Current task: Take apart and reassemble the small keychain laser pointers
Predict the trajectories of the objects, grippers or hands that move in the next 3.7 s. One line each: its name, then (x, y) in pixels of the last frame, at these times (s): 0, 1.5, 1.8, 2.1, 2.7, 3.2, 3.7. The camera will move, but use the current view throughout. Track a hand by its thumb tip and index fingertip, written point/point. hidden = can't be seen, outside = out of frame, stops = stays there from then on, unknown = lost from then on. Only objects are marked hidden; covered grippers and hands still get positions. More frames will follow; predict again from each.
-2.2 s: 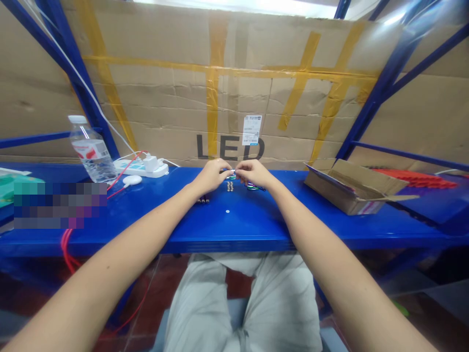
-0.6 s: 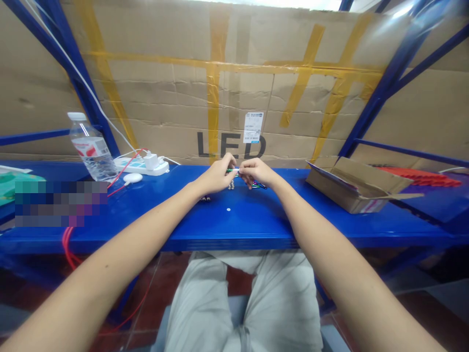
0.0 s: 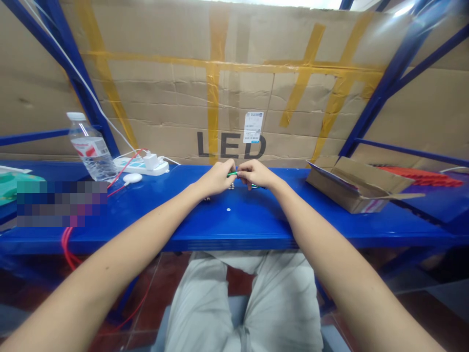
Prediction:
right hand: (237, 175)/(242, 180) (240, 173)/(243, 175) (239, 175)/(241, 178) (239, 177)/(241, 178) (241, 174)/(243, 176) (240, 173)/(246, 172) (238, 165)/(244, 172)

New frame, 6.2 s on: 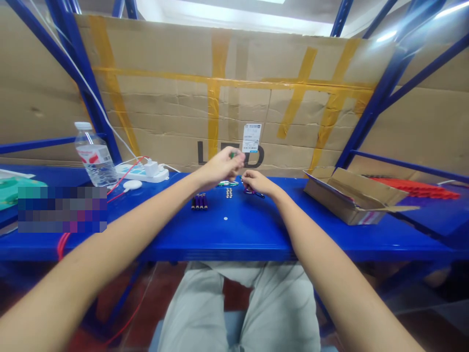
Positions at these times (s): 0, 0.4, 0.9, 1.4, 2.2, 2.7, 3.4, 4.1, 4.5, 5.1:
green keychain laser pointer: (233, 154) (223, 173) (232, 180) (233, 182) (234, 184) (232, 182) (231, 179) (229, 183) stops
left hand: (248, 152)/(241, 155) (224, 174)/(226, 174) (229, 180)/(231, 180) (232, 182)/(234, 184) (232, 183)/(233, 187) (228, 182)/(231, 183) (230, 177)/(230, 177) (206, 154)/(230, 160) (206, 154)/(230, 162) (207, 154)/(231, 164)
right hand: (240, 180)/(243, 181) (237, 179)/(242, 178) (233, 183)/(238, 182) (235, 184)/(238, 183) (238, 186)/(238, 187) (237, 184)/(238, 186) (233, 181)/(232, 185) (229, 184)/(237, 188) stops

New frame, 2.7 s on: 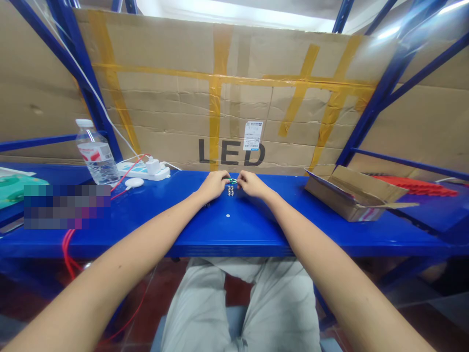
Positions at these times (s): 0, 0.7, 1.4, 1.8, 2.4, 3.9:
left hand: (229, 180)/(232, 181) (232, 174)/(232, 175) (208, 152)/(231, 158) (208, 151)/(231, 160) (209, 151)/(232, 162) (211, 153)/(233, 163)
right hand: (239, 181)/(239, 183) (235, 179)/(234, 183) (231, 181)/(239, 185) stops

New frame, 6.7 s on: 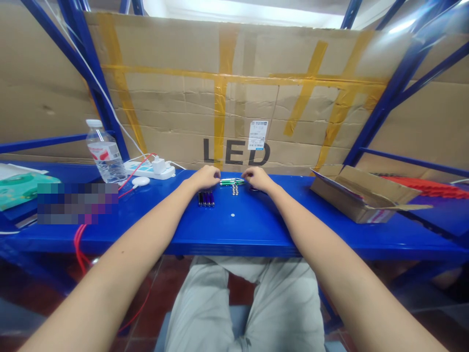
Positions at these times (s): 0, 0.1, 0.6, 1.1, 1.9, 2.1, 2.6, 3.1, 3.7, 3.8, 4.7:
purple keychain laser pointer: (212, 198) (212, 198) (211, 197) (212, 194) (228, 197) (226, 195) (230, 193) (236, 176) (243, 178) stops
left hand: (219, 181)/(220, 181) (217, 184)/(217, 183) (208, 209)/(213, 191) (213, 206)/(216, 191) (230, 210)/(235, 194) (226, 209)/(233, 194) (231, 203)/(226, 198) (238, 178)/(234, 178) (231, 190)/(235, 193) (231, 189)/(235, 191) (225, 190)/(232, 193)
right hand: (247, 177)/(241, 178) (251, 175)/(246, 176) (251, 176)/(246, 177) (250, 178)/(245, 179) (246, 178)/(242, 179) (246, 178)/(242, 179) (242, 179)/(238, 181) stops

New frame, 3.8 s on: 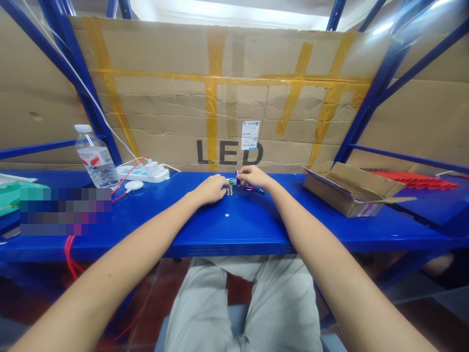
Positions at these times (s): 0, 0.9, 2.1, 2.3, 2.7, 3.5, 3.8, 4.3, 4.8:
left hand: (226, 189)/(230, 191) (220, 191)/(227, 194) (216, 187)/(218, 188) (223, 177)/(223, 178) (231, 178)/(232, 177) (235, 178)/(235, 178) (234, 175)/(234, 177) (218, 188)/(227, 191) (214, 190)/(218, 193)
right hand: (236, 178)/(239, 179) (234, 178)/(238, 181) (234, 184)/(234, 182) (233, 184)/(232, 180) (234, 183)/(232, 179) (234, 182)/(233, 176) (235, 183)/(233, 177) (236, 186)/(234, 181) (236, 188)/(233, 182)

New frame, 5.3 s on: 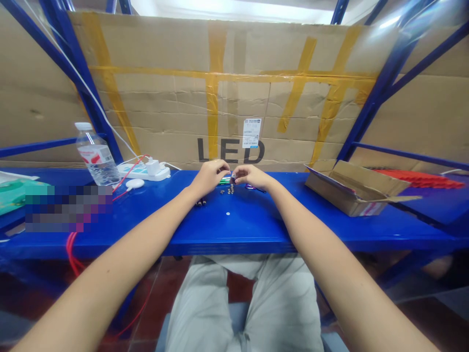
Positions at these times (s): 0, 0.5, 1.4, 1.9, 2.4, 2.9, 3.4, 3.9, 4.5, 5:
purple keychain laser pointer: (232, 180) (233, 179) (233, 181) (233, 182) (231, 181) (232, 178) (215, 167) (226, 170) (230, 173) (229, 176)
small silver laser pointer cap: (222, 192) (222, 192) (222, 192) (222, 192) (222, 192) (222, 192) (221, 191) (230, 169) hidden hidden
left hand: (229, 171)/(229, 172) (234, 177)/(235, 180) (215, 186)/(221, 190) (218, 185)/(218, 185) (230, 173)/(232, 176) (232, 176)/(232, 174) (214, 162)/(216, 160) (226, 171)/(228, 172) (228, 171)/(229, 176) (226, 177)/(229, 179)
right hand: (236, 184)/(233, 178) (235, 184)/(233, 178) (237, 183)/(235, 178) (237, 184)/(235, 179) (233, 184)/(233, 179) (232, 183)/(231, 177) (222, 192)/(221, 195) (233, 167)/(233, 167) (234, 174)/(233, 179) (235, 177)/(236, 184)

